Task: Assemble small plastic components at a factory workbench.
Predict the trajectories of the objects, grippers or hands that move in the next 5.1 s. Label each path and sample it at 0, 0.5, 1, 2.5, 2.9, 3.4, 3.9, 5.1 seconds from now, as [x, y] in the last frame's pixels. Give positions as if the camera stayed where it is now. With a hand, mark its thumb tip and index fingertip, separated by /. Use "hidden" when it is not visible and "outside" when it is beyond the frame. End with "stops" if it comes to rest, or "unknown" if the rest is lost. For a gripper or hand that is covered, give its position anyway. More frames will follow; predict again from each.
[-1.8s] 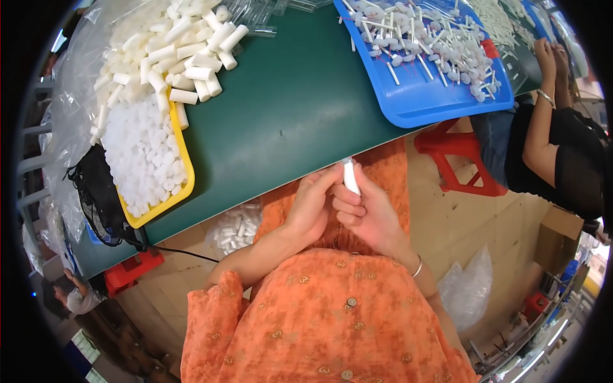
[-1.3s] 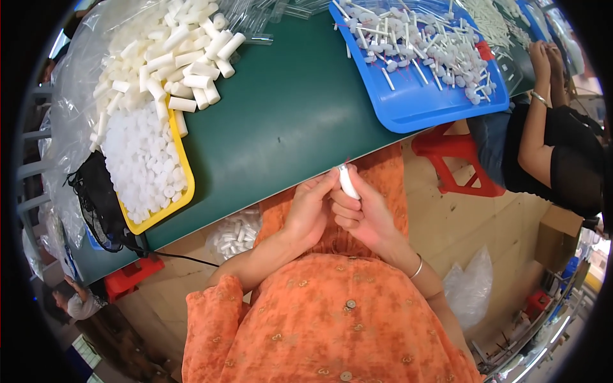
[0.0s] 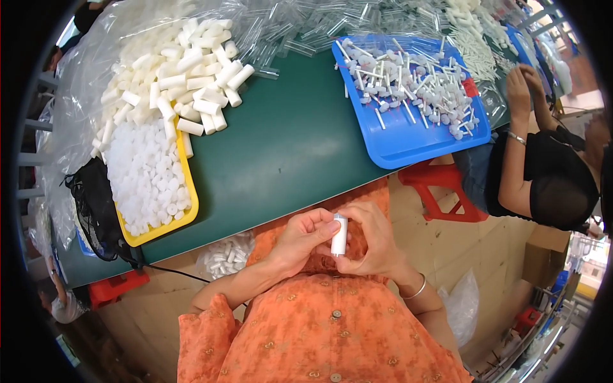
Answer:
white filled tube with cap: [339, 236] [229, 259] hidden hidden hidden hidden hidden hidden
white foam cylinder: hidden hidden hidden [323, 188] [319, 190] [339, 168] [354, 182] [319, 221]
grey cap with white stick: hidden hidden [421, 131] [343, 190] [339, 188] hidden hidden [328, 220]
clear plastic tube: [266, 74] [266, 74] [266, 74] [266, 74] [266, 74] [266, 74] [323, 176] [320, 221]
left hand: [335, 221]/[341, 224] [241, 266]/[236, 260] [237, 87]/[237, 82] [301, 192]/[314, 176] [311, 199]/[321, 176] [277, 98]/[287, 85] [322, 185]/[324, 168] [319, 224]/[321, 220]
right hand: [337, 251]/[342, 211] [393, 116]/[395, 107] [419, 141]/[424, 130] [351, 185]/[346, 179] [335, 187]/[339, 182] [337, 177]/[339, 164] [355, 186]/[354, 172] [331, 224]/[332, 215]

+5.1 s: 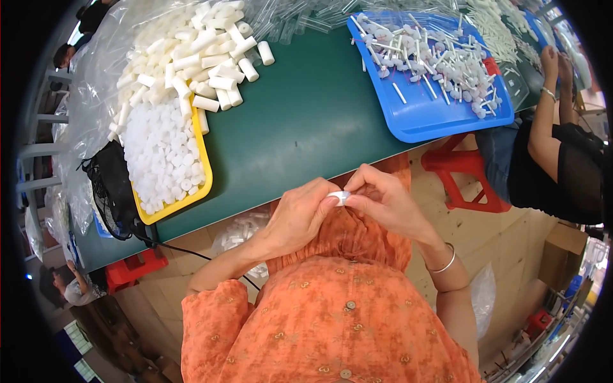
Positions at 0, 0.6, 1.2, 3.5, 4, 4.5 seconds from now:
white foam cylinder: [335, 198] [349, 193] [357, 192] hidden hidden hidden
grey cap with white stick: [345, 197] [350, 178] [352, 177] hidden hidden hidden
clear plastic tube: [335, 198] [349, 193] [356, 192] hidden hidden hidden
grey cap with white stick: hidden hidden hidden [415, 83] [452, 77] [445, 78]
left hand: [335, 201]/[337, 198] [347, 185]/[355, 189] [344, 178]/[360, 177] unknown
right hand: [348, 201]/[349, 193] [357, 189]/[340, 195] [362, 179]/[349, 194] [415, 87]/[419, 81] [454, 84]/[453, 71] [448, 85]/[444, 71]

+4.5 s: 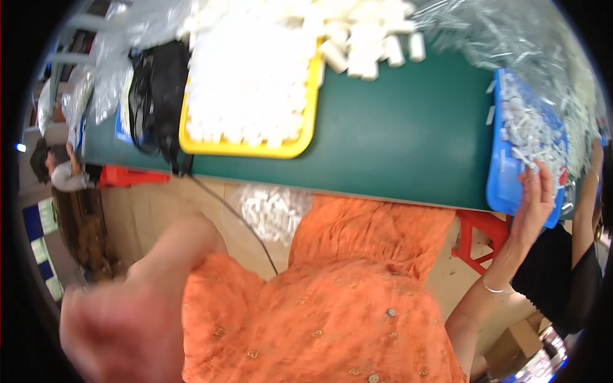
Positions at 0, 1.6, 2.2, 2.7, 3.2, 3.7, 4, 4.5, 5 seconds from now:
white foam cylinder: [417, 46] [452, 184] [436, 181] [454, 172] [464, 179] [456, 191] [455, 199] [439, 203] [421, 218]
grey cap with white stick: [533, 168] [460, 192] [444, 193] [452, 197] [459, 200] [467, 203] [465, 211] [454, 210] [423, 218]
clear plastic tube: hidden [452, 47] [452, 47] [452, 47] [448, 105] [432, 178] [425, 185] [417, 192] [418, 217]
right hand: [534, 175]/[535, 161] [465, 196]/[462, 184] [434, 198]/[446, 198] [447, 181]/[457, 174] [455, 183]/[463, 172] [450, 196]/[455, 182] [450, 201]/[455, 192] [442, 211]/[458, 192] [427, 222]/[425, 211]

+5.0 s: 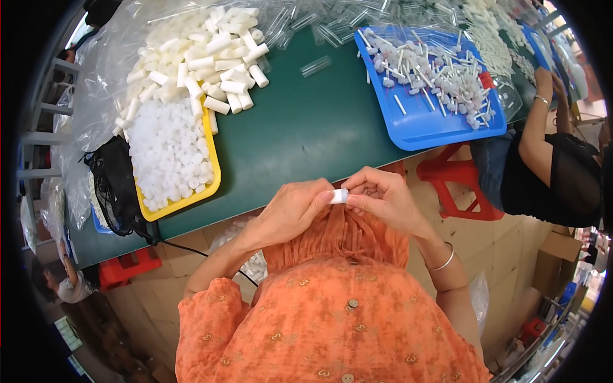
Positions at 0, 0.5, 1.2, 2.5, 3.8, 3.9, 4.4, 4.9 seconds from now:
white foam cylinder: [337, 196] [341, 208] [349, 199] [350, 215] hidden hidden hidden hidden
grey cap with white stick: [345, 195] [347, 208] [351, 184] [347, 196] hidden hidden hidden hidden
clear plastic tube: [336, 196] [342, 209] [350, 199] [350, 214] hidden hidden hidden hidden
white foam cylinder: [259, 76] [259, 76] [259, 76] [259, 76] [259, 76] [259, 75] [263, 73] [326, 143]
grey cap with white stick: hidden hidden hidden hidden hidden [410, 73] [393, 156] [384, 154]
left hand: [331, 194]/[326, 199] [342, 209]/[337, 209] [344, 180]/[357, 185] [345, 199]/[359, 201] [263, 155]/[260, 158] [258, 87]/[256, 84] [252, 87]/[258, 79] [324, 150]/[328, 141]
right hand: [349, 197]/[345, 189] [353, 215]/[347, 203] [357, 192]/[345, 203] [353, 232]/[354, 191] [389, 75]/[386, 63] [399, 79]/[399, 65] [392, 166]/[392, 141] [389, 158]/[380, 140]

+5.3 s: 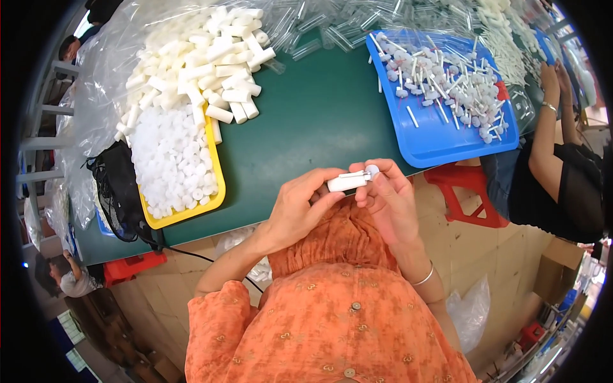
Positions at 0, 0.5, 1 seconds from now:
grey cap with white stick: [371, 172] [365, 180] [367, 186]
left hand: [339, 194]/[340, 176] [323, 185]/[337, 176] [321, 185]/[339, 177]
right hand: [378, 172]/[366, 163] [374, 180]/[362, 172] [368, 188]/[369, 179]

